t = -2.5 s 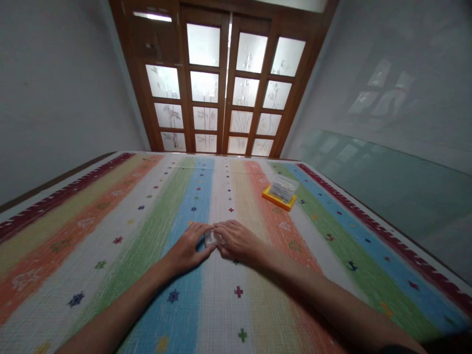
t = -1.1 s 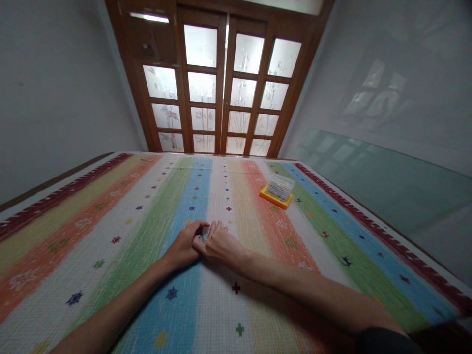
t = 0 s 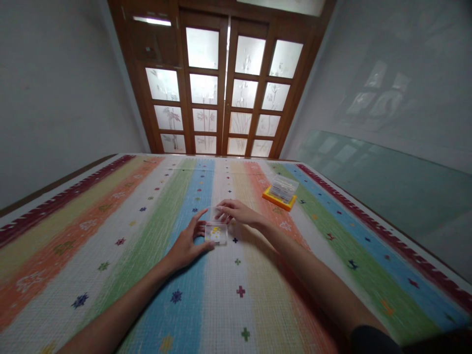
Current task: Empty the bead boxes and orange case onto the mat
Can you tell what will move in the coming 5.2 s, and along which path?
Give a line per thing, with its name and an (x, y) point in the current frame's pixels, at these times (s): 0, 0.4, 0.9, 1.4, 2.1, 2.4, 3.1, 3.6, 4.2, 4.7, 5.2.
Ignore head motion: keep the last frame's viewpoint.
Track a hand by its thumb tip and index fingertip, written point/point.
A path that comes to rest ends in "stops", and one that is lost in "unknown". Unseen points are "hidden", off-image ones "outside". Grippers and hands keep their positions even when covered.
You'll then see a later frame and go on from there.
small clear bead box with white label: (216, 232) (213, 231) (207, 223) (206, 224) (167, 203) (164, 201) (165, 200) (164, 199) (126, 208) stops
clear box for white and yellow beads: (285, 184) (285, 184) (285, 184) (285, 184) (285, 184) (285, 184) (285, 184) (285, 184) (285, 184) (283, 184) (252, 193)
yellow beads: (215, 231) (210, 233) (210, 227) (209, 227) (169, 208) stops
left hand: (214, 243)/(208, 212) (212, 245)/(209, 218) (207, 235)/(200, 211) (208, 236)/(200, 214) (172, 213)/(160, 196) (165, 212)/(160, 196) (154, 212)/(165, 202) (157, 211)/(163, 203) (138, 212)/(119, 202) (133, 218)/(119, 217) (171, 212)/(164, 201)
right hand: (216, 210)/(216, 214) (215, 205)/(215, 211) (207, 214)/(211, 218) (207, 213)/(214, 209) (226, 201)/(225, 205) (226, 202)/(224, 206) (226, 202)/(224, 210) (237, 191)/(236, 199) (279, 183)/(283, 175) (283, 187)/(284, 181) (246, 201)/(245, 190)

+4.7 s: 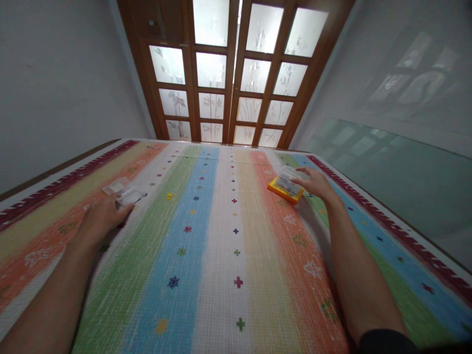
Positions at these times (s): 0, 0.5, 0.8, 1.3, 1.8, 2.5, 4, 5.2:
clear box for white and yellow beads: (291, 175) (256, 183) (208, 219) (200, 222) (199, 222) (200, 223) (193, 208) (203, 204)
white and pale yellow beads: hidden hidden (207, 217) hidden hidden hidden (194, 208) (204, 206)
left hand: (134, 203)/(120, 201) (171, 199)/(164, 187) (204, 235)/(204, 205) (207, 232)/(207, 213) (204, 230)/(208, 213) (204, 230)/(206, 214) (197, 220)/(186, 192) (197, 216)/(189, 188)
right hand: (290, 179)/(292, 172) (249, 191)/(249, 180) (214, 229)/(208, 214) (209, 233)/(207, 224) (208, 224)/(207, 222) (206, 226)/(204, 216) (226, 193)/(221, 186) (212, 192)/(210, 200)

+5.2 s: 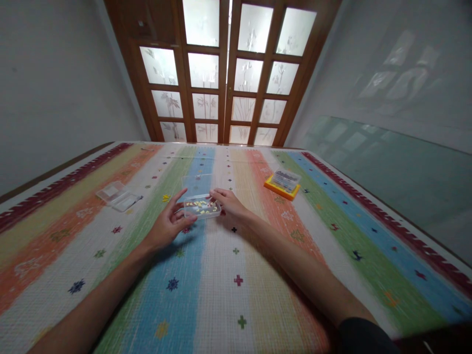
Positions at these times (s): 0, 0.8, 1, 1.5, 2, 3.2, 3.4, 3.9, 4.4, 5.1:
clear box for white and yellow beads: (200, 204) (172, 189) (160, 191) (156, 189) (164, 188) (142, 183) (142, 180) (139, 184) (142, 186) (138, 189)
clear box for dark brown beads: (286, 179) (286, 179) (286, 179) (286, 179) (286, 179) (286, 179) (286, 179) (286, 179) (286, 179) (271, 168)
white and pale yellow beads: (201, 206) (170, 191) (161, 189) (158, 192) (165, 195) stops
dark brown beads: (285, 180) (285, 180) (285, 180) (285, 180) (285, 180) (285, 180) (285, 180) (285, 180) (285, 180) (270, 168)
left hand: (194, 216)/(186, 188) (174, 201)/(152, 178) (165, 197)/(143, 176) (157, 198)/(153, 179) (156, 201)/(165, 188) (148, 182)/(133, 173) (150, 180)/(135, 176) (151, 190)/(140, 193) (141, 196)/(137, 201) (136, 198)/(132, 200)
right hand: (209, 192)/(207, 200) (210, 194)/(208, 199) (208, 198)/(207, 203) (207, 200)/(206, 206) (207, 200)/(206, 208) (205, 204)/(206, 211) (206, 204)/(206, 210) (223, 184)/(222, 189) (287, 167)/(294, 159) (266, 176)/(270, 163)

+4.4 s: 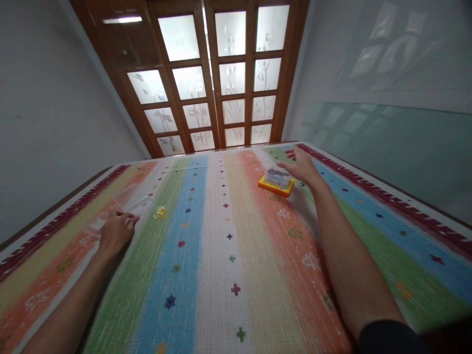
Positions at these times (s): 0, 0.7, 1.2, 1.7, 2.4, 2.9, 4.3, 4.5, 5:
clear box for white and yellow beads: (135, 206) (131, 210) (130, 211) (126, 214) (117, 211) stops
clear box for dark brown beads: (278, 177) (261, 168) (209, 207) (199, 217) (189, 234) (182, 238) (143, 213) (131, 211) (131, 205)
dark brown beads: (278, 177) (259, 168) (208, 206) (199, 215) (190, 234) (183, 239) (147, 216) (135, 213) (141, 209)
left hand: (138, 215)/(135, 221) (134, 219)/(131, 221) (133, 220)/(131, 223) (135, 220)/(128, 209) (195, 247)/(190, 226) (193, 244)/(191, 229) (154, 219)/(135, 200) (142, 217)/(117, 198) (144, 216)/(136, 198)
right hand: (276, 164)/(283, 155) (257, 177)/(260, 163) (210, 220)/(204, 201) (200, 229)/(197, 207) (199, 246)/(193, 229) (193, 239)/(188, 231) (203, 208)/(202, 218) stops

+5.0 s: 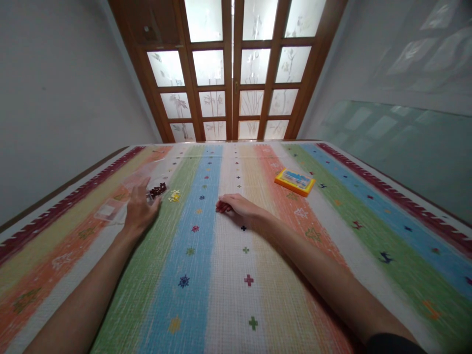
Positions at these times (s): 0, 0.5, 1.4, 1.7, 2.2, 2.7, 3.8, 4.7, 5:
clear box for dark brown beads: (150, 184) (156, 186) (157, 187) (154, 189) (169, 177) (179, 173) stops
clear box of blue beads: (296, 178) (296, 178) (296, 178) (296, 178) (296, 178) (296, 178) (296, 178) (295, 174) (282, 177)
dark brown beads: (157, 190) (169, 192) (172, 194) stops
left hand: (159, 197)/(153, 179) (162, 200)/(164, 183) (160, 202)/(167, 192) (160, 201)/(156, 188) (173, 182)/(165, 171) (175, 183)/(171, 184) (167, 182)/(168, 185) (201, 190)/(200, 192) (213, 208)/(218, 203)
right hand: (218, 199)/(218, 208) (218, 200)/(218, 208) (217, 201)/(219, 209) (216, 201)/(219, 209) (217, 202)/(219, 210) (217, 202)/(219, 210) (218, 202)/(219, 210) (290, 181)/(294, 168) (281, 184)/(280, 175)

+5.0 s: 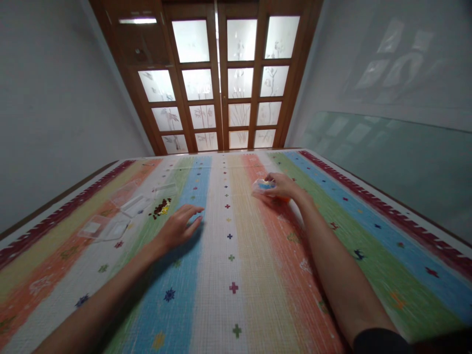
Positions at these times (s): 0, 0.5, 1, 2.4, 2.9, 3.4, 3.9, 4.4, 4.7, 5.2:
clear box of blue beads: (265, 185) (219, 219) stops
left hand: (200, 219)/(205, 213) (170, 219)/(162, 205) (175, 207)/(169, 199) (176, 213)/(174, 202) (166, 207)/(172, 200) (179, 212)/(178, 203) (169, 207)/(170, 198) (177, 211)/(178, 204) (171, 208)/(175, 205) (163, 208)/(167, 200)
right hand: (265, 191)/(264, 183) (228, 230)/(217, 216) stops

